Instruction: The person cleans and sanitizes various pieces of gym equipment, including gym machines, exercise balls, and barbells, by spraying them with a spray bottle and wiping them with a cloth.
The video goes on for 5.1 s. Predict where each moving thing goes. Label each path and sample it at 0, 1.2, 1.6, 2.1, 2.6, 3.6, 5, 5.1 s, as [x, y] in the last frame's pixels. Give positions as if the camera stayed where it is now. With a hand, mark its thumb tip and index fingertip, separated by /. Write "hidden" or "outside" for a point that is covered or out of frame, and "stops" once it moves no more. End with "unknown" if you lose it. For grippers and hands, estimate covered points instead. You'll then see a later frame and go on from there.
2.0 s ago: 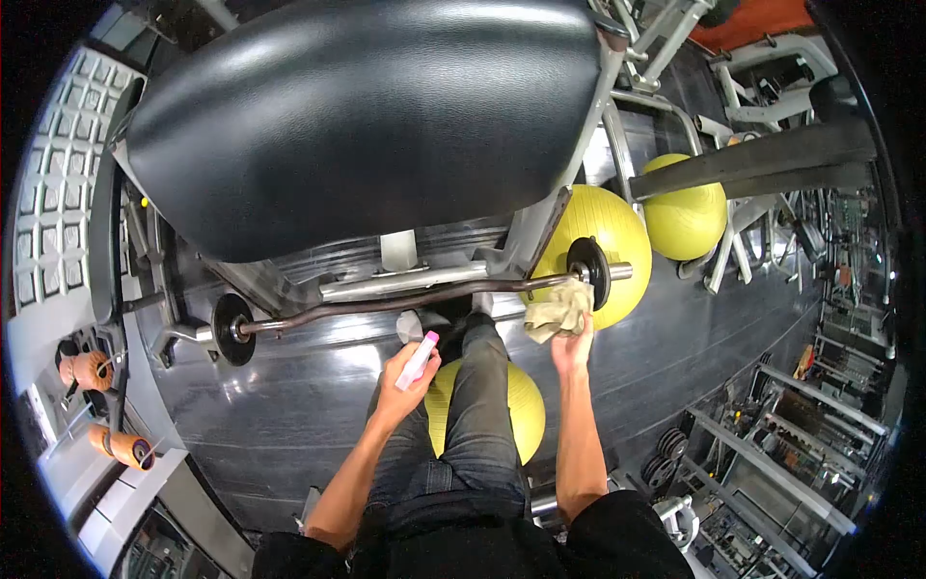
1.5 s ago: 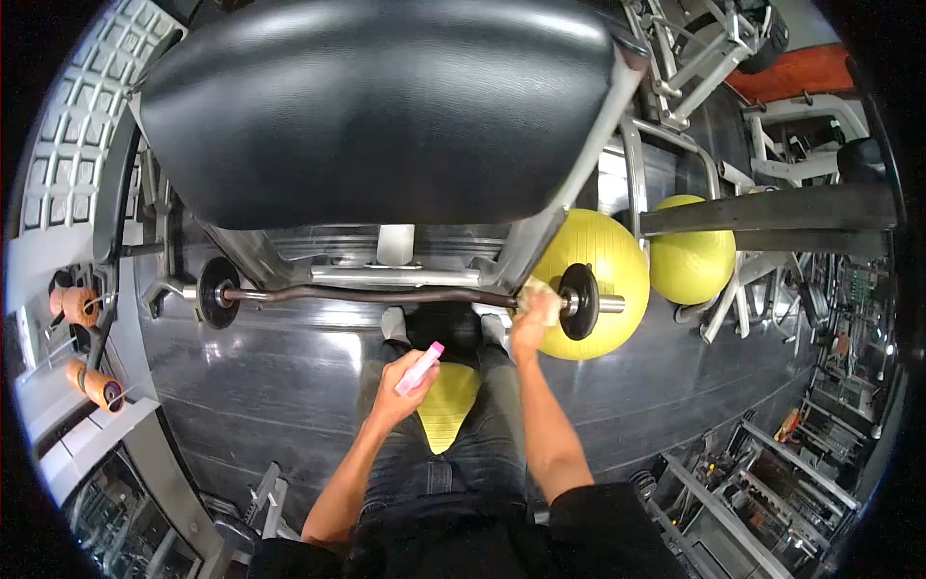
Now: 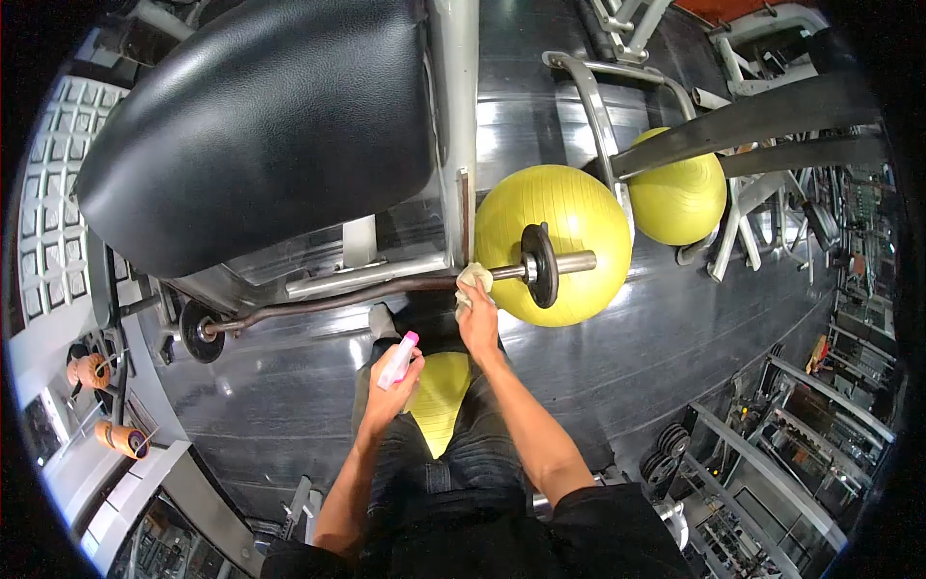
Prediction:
spray bottle with pink nozzle: [398, 362] [449, 332] [533, 320] [542, 324] [510, 342] [459, 312] [498, 298] [503, 308]
beige cleaning cloth: [473, 282] [495, 286] [623, 295] [594, 254] [568, 302] [465, 46] outside outside
left hand: [421, 359]/[418, 355] [474, 328]/[468, 324] [548, 325]/[535, 319] [557, 326]/[543, 325] [529, 339]/[519, 335] [493, 282]/[468, 274] [523, 274]/[502, 274] [527, 283]/[505, 281]
right hand: [469, 307]/[464, 282] [508, 305]/[497, 287] [639, 300]/[636, 286] [600, 274]/[594, 249] [583, 301]/[574, 282] [486, 71]/[488, 21] outside outside

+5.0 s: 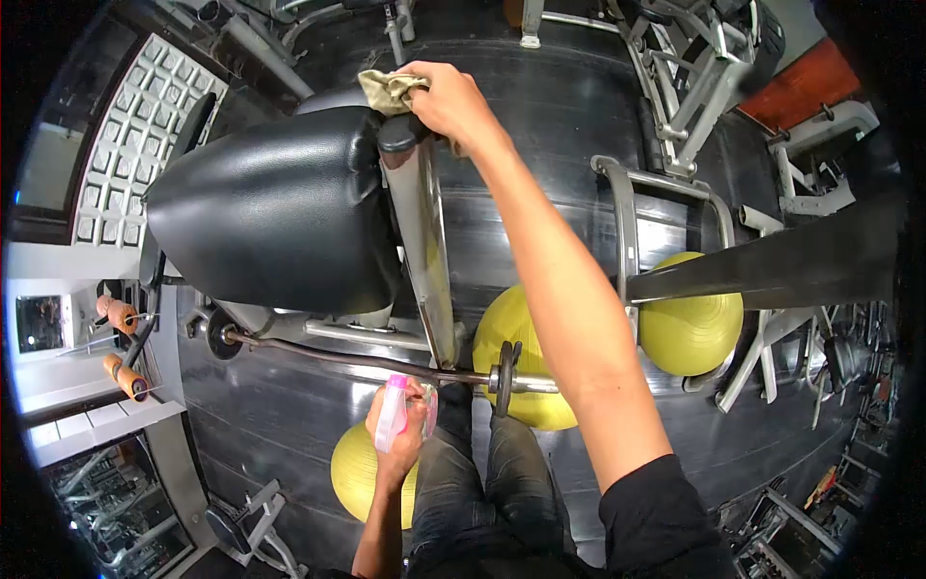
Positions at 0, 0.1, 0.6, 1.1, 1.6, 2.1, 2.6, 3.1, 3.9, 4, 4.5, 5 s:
spray bottle with pink nozzle: [401, 411] [402, 419] [409, 423] [387, 410] [388, 397] [375, 384] [374, 387] [366, 384] [356, 386] [353, 388] [311, 414] [286, 480]
beige cleaning cloth: [391, 91] [421, 89] [465, 230] [446, 212] [437, 144] [457, 306] [451, 336] [443, 253] [458, 257] [448, 224] [459, 283] [457, 302]
left hand: [424, 401]/[414, 394] [425, 408]/[414, 400] [426, 412]/[417, 402] [405, 399]/[396, 392] [407, 387]/[399, 378] [396, 375]/[388, 368] [394, 378]/[386, 370] [385, 375]/[378, 369] [374, 379]/[369, 375] [372, 380]/[367, 372] [333, 407]/[329, 401] [293, 467]/[289, 461]
right hand: [417, 94]/[397, 79] [446, 113]/[430, 80] [476, 238]/[483, 213] [456, 227]/[445, 201] [428, 200]/[422, 154] [463, 325]/[450, 303] [445, 363]/[443, 334] [443, 287]/[444, 249] [461, 281]/[457, 251] [451, 261]/[443, 223] [457, 303]/[455, 273] [458, 304]/[453, 279]

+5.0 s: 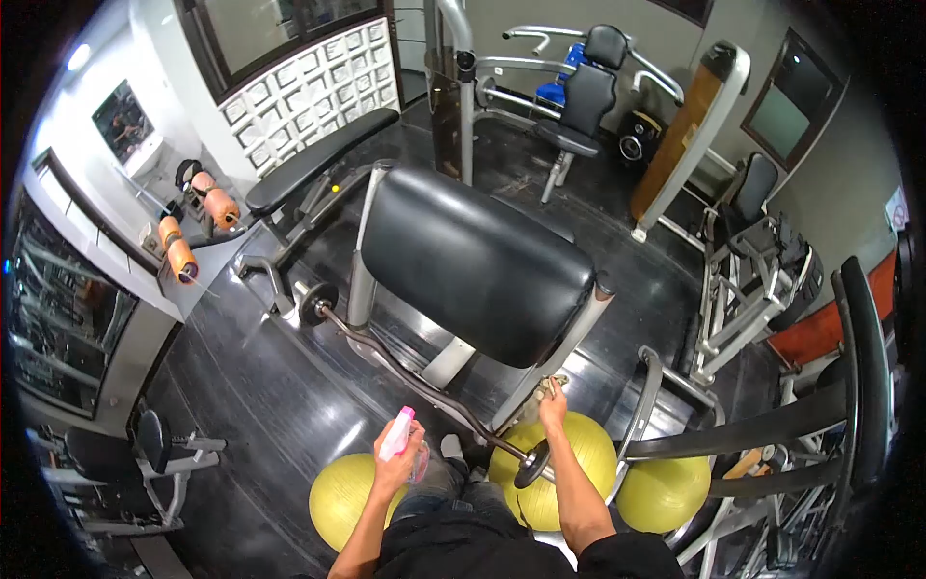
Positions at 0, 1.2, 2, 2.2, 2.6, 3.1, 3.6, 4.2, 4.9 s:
spray bottle with pink nozzle: [401, 439] [197, 310] [186, 228] [193, 203] [233, 166] [321, 105] [399, 91] [492, 90] [606, 147]
beige cleaning cloth: [546, 392] [276, 281] [246, 207] [255, 199] [291, 177] [365, 135] [422, 106] [510, 133] [521, 186]
left hand: [421, 431]/[416, 425] [205, 302]/[205, 299] [193, 220]/[194, 220] [200, 198]/[202, 198] [240, 165]/[242, 164] [324, 109]/[333, 104] [396, 96]/[406, 91] [494, 94]/[499, 94] [600, 154]/[605, 156]
right hand: [547, 393]/[550, 377] [284, 268]/[282, 271] [252, 196]/[254, 199] [261, 191]/[264, 193] [297, 173]/[302, 175] [362, 134]/[376, 136] [417, 112]/[414, 109] [505, 133]/[511, 136] [513, 190]/[522, 199]

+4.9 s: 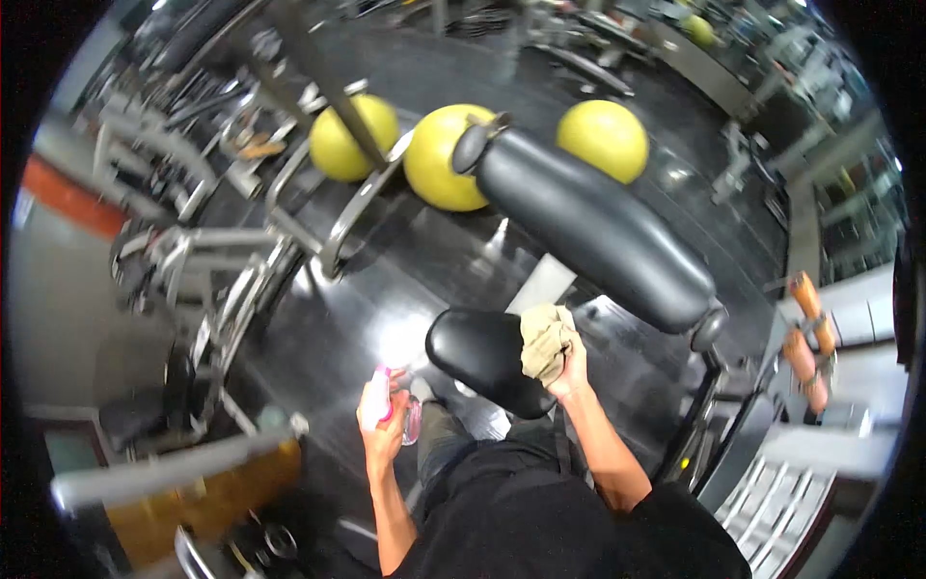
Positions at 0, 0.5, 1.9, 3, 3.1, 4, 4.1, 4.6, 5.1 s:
spray bottle with pink nozzle: [385, 402] [432, 268] [415, 242] [432, 254] [431, 254] [426, 290] [427, 293] [423, 289] [428, 298]
beige cleaning cloth: [546, 342] [538, 429] [518, 171] [712, 299] [716, 299] [680, 300] [671, 294] [691, 320] [604, 310]
left hand: [402, 386]/[394, 378] [454, 267]/[448, 268] [433, 243]/[433, 239] [447, 269]/[448, 265] [447, 269]/[448, 263] [438, 306]/[445, 302] [438, 310]/[445, 306] [435, 307]/[442, 303] [438, 317]/[445, 313]
right hand: [564, 321]/[547, 313] [561, 433]/[556, 412] [498, 186]/[501, 165] [698, 324]/[714, 297] [702, 317]/[720, 299] [664, 316]/[676, 285] [660, 322]/[667, 288] [687, 338]/[706, 316] [586, 331]/[607, 303]

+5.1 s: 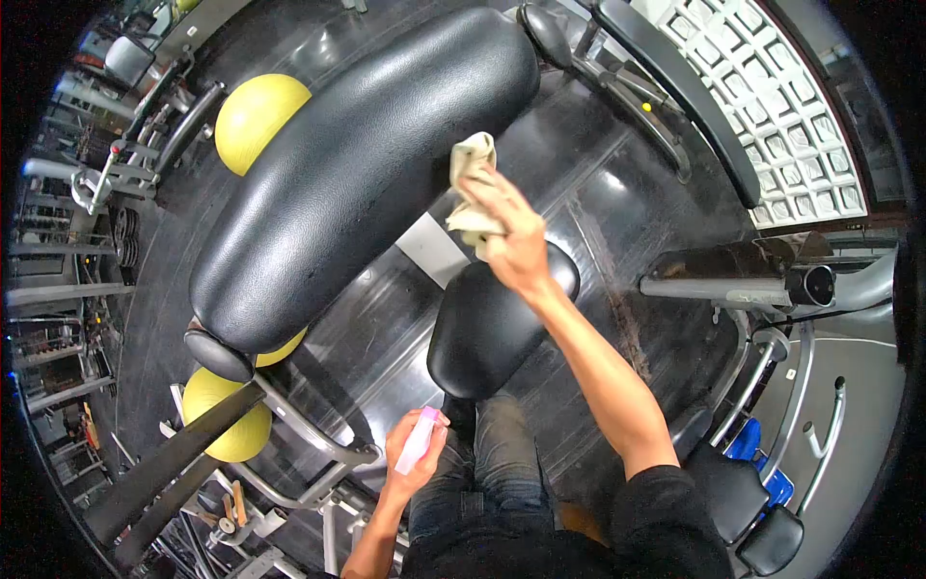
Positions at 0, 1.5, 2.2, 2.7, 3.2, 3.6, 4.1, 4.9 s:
spray bottle with pink nozzle: [417, 440] [421, 430] [380, 442] [334, 480] [326, 499] [319, 498] [318, 497] [345, 486]
beige cleaning cloth: [475, 191] [515, 197] [411, 269] [320, 243] [346, 219] [268, 353] [408, 240] [573, 104]
left hand: [443, 427]/[438, 420] [442, 416]/[437, 413] [395, 427]/[387, 422] [346, 468]/[339, 466] [341, 491]/[335, 487] [333, 490]/[326, 487] [329, 487]/[323, 485] [357, 475]/[348, 470]
right hand: [500, 225]/[465, 186] [540, 196]/[541, 168] [431, 274]/[430, 232] [339, 287]/[294, 254] [339, 234]/[353, 187] [291, 373]/[264, 372] [391, 265]/[417, 226] [567, 93]/[579, 81]

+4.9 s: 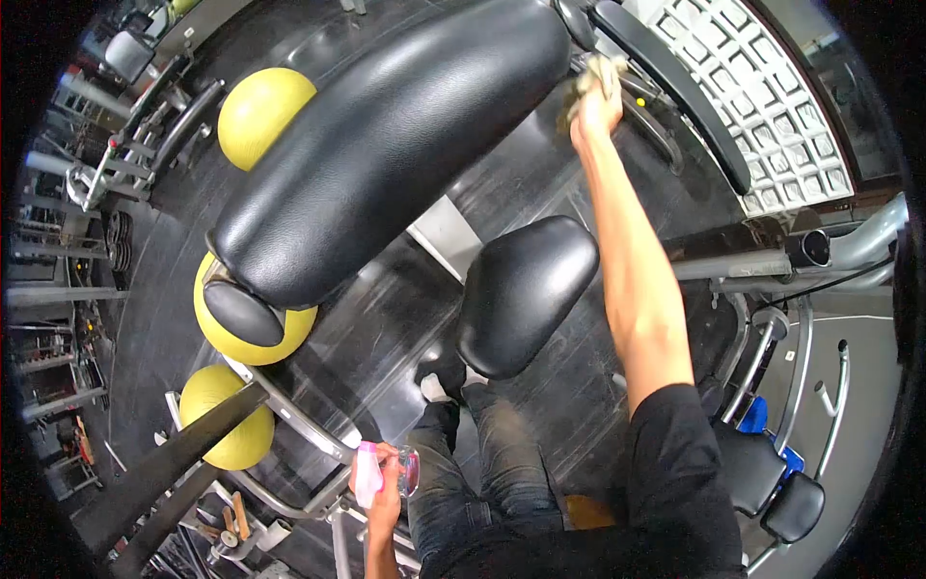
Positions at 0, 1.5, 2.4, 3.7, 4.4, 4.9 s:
spray bottle with pink nozzle: [380, 472] [351, 510] [333, 463] [488, 394] [462, 410] [435, 423]
beige cleaning cloth: [593, 84] [259, 314] [323, 357] [607, 282] [509, 251] [533, 223]
left hand: [393, 458]/[383, 453] [357, 496]/[346, 494] [351, 453]/[345, 446] [503, 387]/[494, 389] [478, 402]/[474, 401] [451, 413]/[449, 412]
right hand: [589, 74]/[598, 64] [278, 366]/[254, 356] [346, 384]/[326, 378] [615, 280]/[617, 269] [509, 271]/[495, 254] [535, 223]/[523, 212]

